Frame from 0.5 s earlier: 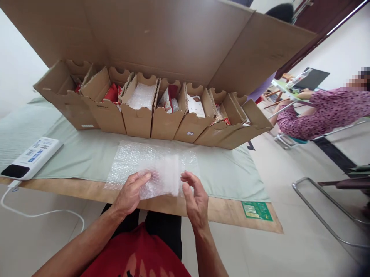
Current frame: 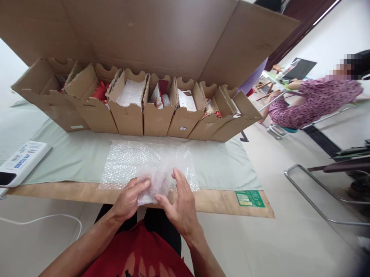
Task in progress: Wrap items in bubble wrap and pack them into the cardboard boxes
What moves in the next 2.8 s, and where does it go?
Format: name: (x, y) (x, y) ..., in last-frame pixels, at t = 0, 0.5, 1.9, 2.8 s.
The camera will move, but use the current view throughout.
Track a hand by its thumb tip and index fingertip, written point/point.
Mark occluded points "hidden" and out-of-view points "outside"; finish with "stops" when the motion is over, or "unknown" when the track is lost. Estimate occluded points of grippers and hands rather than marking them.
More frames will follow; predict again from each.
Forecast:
small bubble wrap strip: (156, 183) (160, 181) (154, 150) (154, 150)
left hand: (149, 179)/(154, 178) (135, 174)/(137, 177) (150, 169)/(155, 158) (150, 169)/(155, 158)
right hand: (159, 199)/(172, 173) (191, 185)/(188, 182) (169, 97)/(169, 96) (185, 107)/(185, 111)

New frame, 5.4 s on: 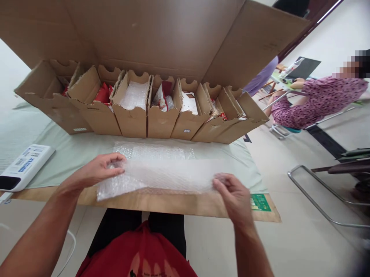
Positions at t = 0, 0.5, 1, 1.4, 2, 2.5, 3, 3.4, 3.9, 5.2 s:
long bubble wrap strip: (172, 175) (164, 171) (161, 171) (161, 171) (161, 171) (161, 171) (161, 171) (161, 171) (161, 171) hidden
bubble wrap strip: (169, 102) (169, 102) (170, 105) (175, 129) (161, 204) (169, 199) (161, 154) (163, 149) (163, 149) hidden
wide bubble wrap sheet: (135, 95) (135, 95) (135, 95) (135, 95) (135, 95) (135, 95) (135, 95) (135, 95) (131, 94) (168, 172)
left hand: (127, 172)/(128, 167) (145, 181)/(151, 164) (156, 197)/(161, 174) (148, 178)/(141, 151) (161, 191)/(162, 176) (144, 217)/(160, 201) (136, 140)/(145, 136) (157, 167)/(160, 159) (160, 168)/(161, 157) (141, 174)/(137, 164)
right hand: (216, 178)/(217, 178) (211, 145)/(210, 140) (171, 98)/(172, 100) (194, 120)/(189, 124) (172, 191)/(183, 164) (189, 172)/(191, 167) (183, 152)/(185, 147) (190, 136)/(189, 132) (136, 99)/(134, 102) (187, 164)/(189, 154)

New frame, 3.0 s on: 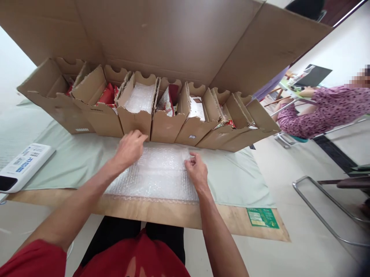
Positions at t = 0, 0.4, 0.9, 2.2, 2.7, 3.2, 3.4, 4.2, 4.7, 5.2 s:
wide bubble wrap sheet: (140, 99) (140, 99) (137, 96) (171, 181) (163, 165) (163, 165) (163, 165) (163, 165) (163, 165) hidden
folded bubble wrap strip: hidden hidden hidden hidden hidden (113, 107) (104, 98) (163, 182) (169, 207) (167, 174)
left hand: (139, 143)/(148, 139) (160, 173)/(162, 164) (162, 174)/(163, 162) (143, 181)/(138, 169) (143, 172)/(147, 161) (153, 178)/(156, 168) (153, 178)/(156, 168) (158, 187)/(158, 179) (164, 208)/(168, 197) (135, 162)/(138, 155)
right hand: (187, 158)/(189, 152) (196, 143)/(196, 139) (141, 100)/(139, 104) (192, 173)/(194, 162) (186, 135)/(188, 129) (108, 103)/(107, 104) (114, 92)/(114, 94) (172, 195)/(182, 175) (174, 216)/(173, 192) (204, 172)/(199, 172)

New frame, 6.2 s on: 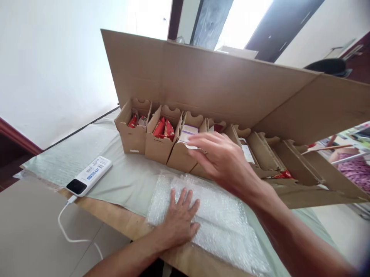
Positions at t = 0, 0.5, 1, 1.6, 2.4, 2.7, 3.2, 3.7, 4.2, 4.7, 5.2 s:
curled bubble wrap strip: (142, 120) (142, 120) (142, 124) (204, 186) (207, 244) outside (207, 240) (198, 222) (196, 216) stops
left hand: (202, 226)/(200, 201) (199, 225)/(201, 201) (200, 224)/(200, 202) (197, 224)/(196, 199) (214, 250)/(216, 235) (204, 269)/(211, 252) (193, 228)/(187, 222) (167, 200)/(162, 185) (184, 218)/(189, 204) (188, 248)/(189, 250) outside
right hand: (191, 148)/(185, 148) (134, 122)/(138, 123) (140, 94)/(140, 108) (233, 191)/(226, 197) (244, 250)/(235, 229) outside/(227, 249) (296, 275)/(280, 267) (283, 261)/(282, 250) (221, 236)/(217, 222) (208, 200)/(207, 184) (209, 204)/(207, 197)

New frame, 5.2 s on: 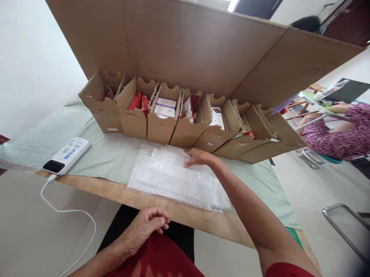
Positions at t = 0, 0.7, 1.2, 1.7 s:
curled bubble wrap strip: (178, 178) (171, 199) (162, 219) (68, 138)
left hand: (168, 218)/(168, 220) (162, 232)/(164, 225) (147, 222)/(151, 218) (50, 153)/(48, 143)
right hand: (187, 166)/(186, 162) (183, 183)/(185, 180) (176, 198)/(175, 197) (86, 135)/(88, 129)

